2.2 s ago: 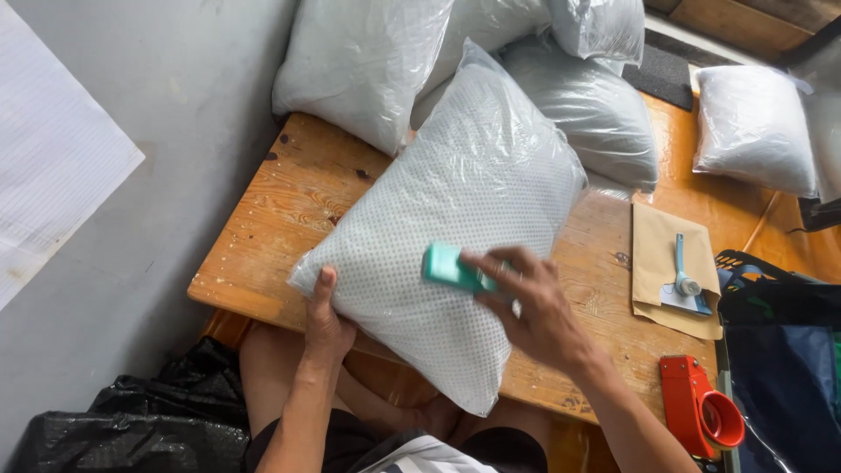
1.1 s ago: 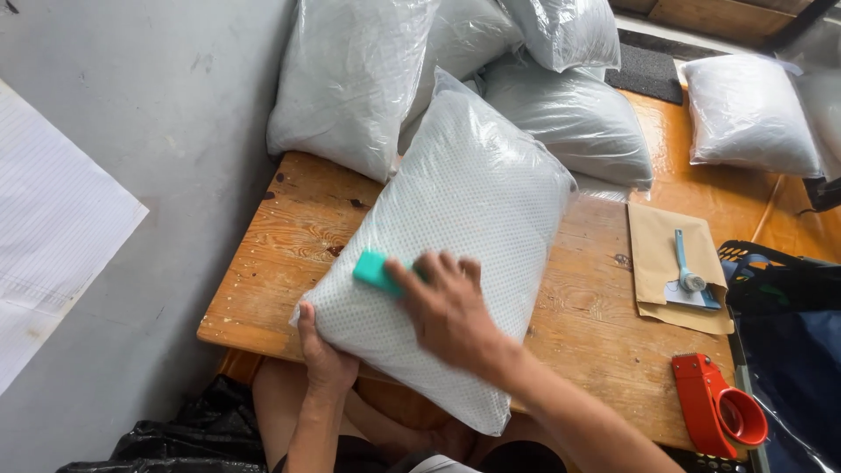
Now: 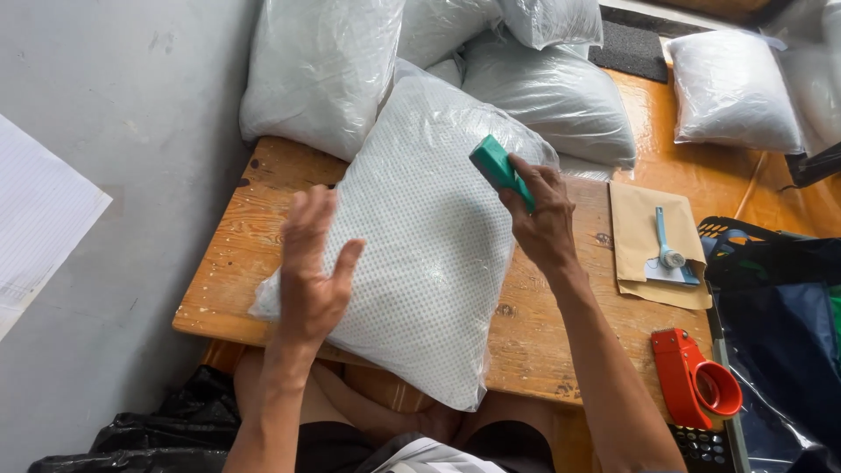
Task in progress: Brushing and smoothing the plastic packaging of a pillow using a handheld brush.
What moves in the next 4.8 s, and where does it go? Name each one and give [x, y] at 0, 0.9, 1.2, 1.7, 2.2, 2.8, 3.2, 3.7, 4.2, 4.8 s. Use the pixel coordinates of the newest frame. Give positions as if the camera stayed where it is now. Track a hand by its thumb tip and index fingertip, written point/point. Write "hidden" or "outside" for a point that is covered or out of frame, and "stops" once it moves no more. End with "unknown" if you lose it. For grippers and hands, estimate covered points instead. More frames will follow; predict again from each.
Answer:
white dotted pillow in clear plastic: [418, 236] [415, 225] [420, 222] [421, 224] [422, 224] [421, 223] [434, 227] [414, 226] [418, 234] [417, 269]
teal handheld brush: [502, 172] [456, 275] [466, 331] [458, 378] [484, 267] [407, 394] [294, 314] [494, 395] [524, 336] [381, 405]
left hand: [353, 240]/[329, 196] [420, 232]/[400, 189] [419, 230]/[400, 186] [402, 224]/[388, 184] [399, 217]/[383, 180] [405, 225]/[388, 185] [376, 181]/[398, 188] [400, 243]/[387, 186] [400, 251]/[336, 175] [373, 270]/[361, 182]
right hand: [503, 196]/[505, 164] [462, 293]/[462, 259] [475, 344]/[473, 308] [473, 381]/[460, 343] [481, 284]/[487, 254] [420, 396]/[398, 370] [315, 300]/[309, 300] [504, 403]/[488, 371] [555, 341]/[521, 329] [376, 425]/[386, 384]

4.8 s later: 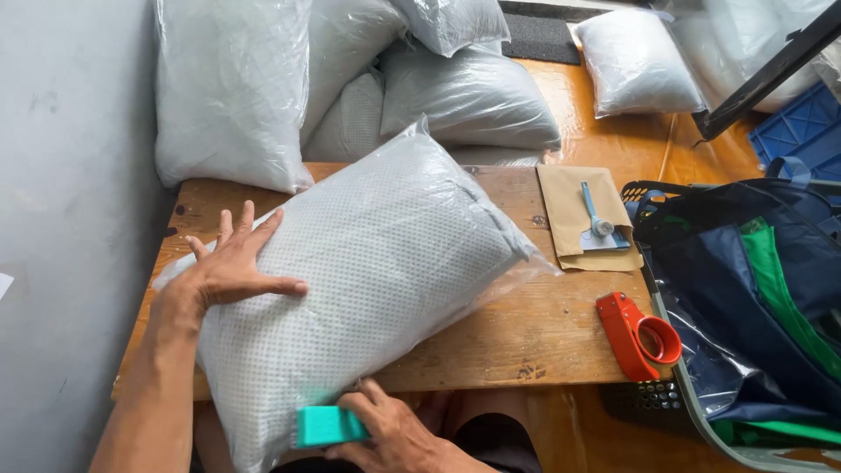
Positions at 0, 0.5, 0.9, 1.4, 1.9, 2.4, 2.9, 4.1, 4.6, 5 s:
white dotted pillow in clear plastic: [355, 282] [348, 265] [349, 270] [344, 268] [350, 264] [349, 269] [356, 285] stops
teal handheld brush: [335, 426] [527, 238] [538, 249] [521, 222] [382, 305] [508, 231] [544, 281] [512, 210] [366, 283] [507, 218]
left hand: [307, 292]/[284, 207] [350, 301]/[321, 212] [347, 319]/[320, 222] [354, 324]/[325, 225] [368, 349]/[328, 245] [377, 358]/[342, 247] [380, 369]/[353, 272] [386, 377]/[350, 286] [388, 384]/[350, 296] [388, 375]/[353, 286]
right hand: [332, 447]/[339, 404] [500, 243]/[532, 225] [515, 258]/[545, 232] [514, 228]/[524, 205] [397, 309]/[380, 290] [511, 233]/[507, 226] [527, 295]/[552, 270] [505, 222]/[514, 199] [380, 294]/[358, 269] [508, 218]/[504, 206]

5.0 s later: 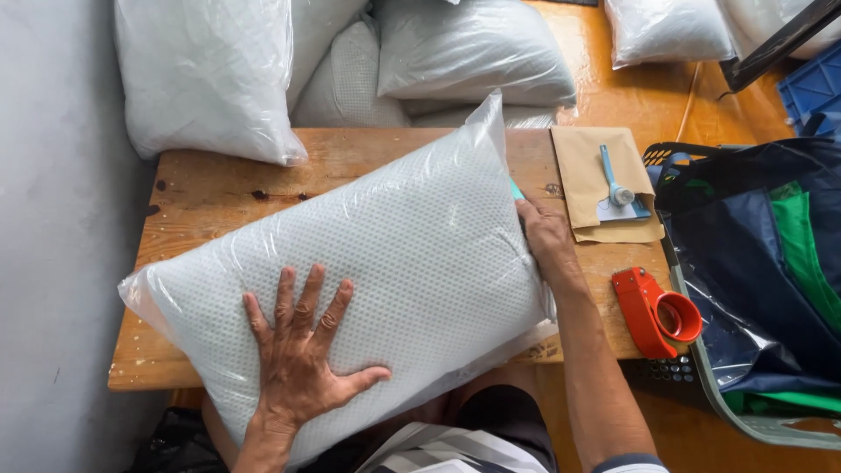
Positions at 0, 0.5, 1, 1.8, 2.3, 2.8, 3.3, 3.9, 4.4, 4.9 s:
white dotted pillow in clear plastic: [352, 284] [353, 288] [343, 294] [336, 297] [340, 300] [342, 290] [357, 261] [403, 242] [407, 231] [409, 225]
teal handheld brush: [518, 197] [366, 255] [525, 208] [407, 144] [490, 113] [554, 301] [589, 249] [600, 187] [562, 251] [563, 205]
left hand: [391, 376]/[348, 286] [398, 390]/[353, 306] [400, 396]/[353, 312] [404, 396]/[355, 321] [405, 399]/[355, 324] [399, 375]/[347, 294] [400, 298]/[339, 220] [461, 212]/[376, 186] [458, 203]/[377, 179] [455, 206]/[376, 180]
right hand: [520, 199]/[514, 184] [382, 266]/[358, 241] [522, 201]/[516, 199] [409, 175]/[402, 142] [488, 123]/[498, 96] [562, 312]/[541, 297] [588, 256]/[608, 232] [595, 198]/[614, 183] [575, 254]/[559, 238] [576, 224]/[571, 204]

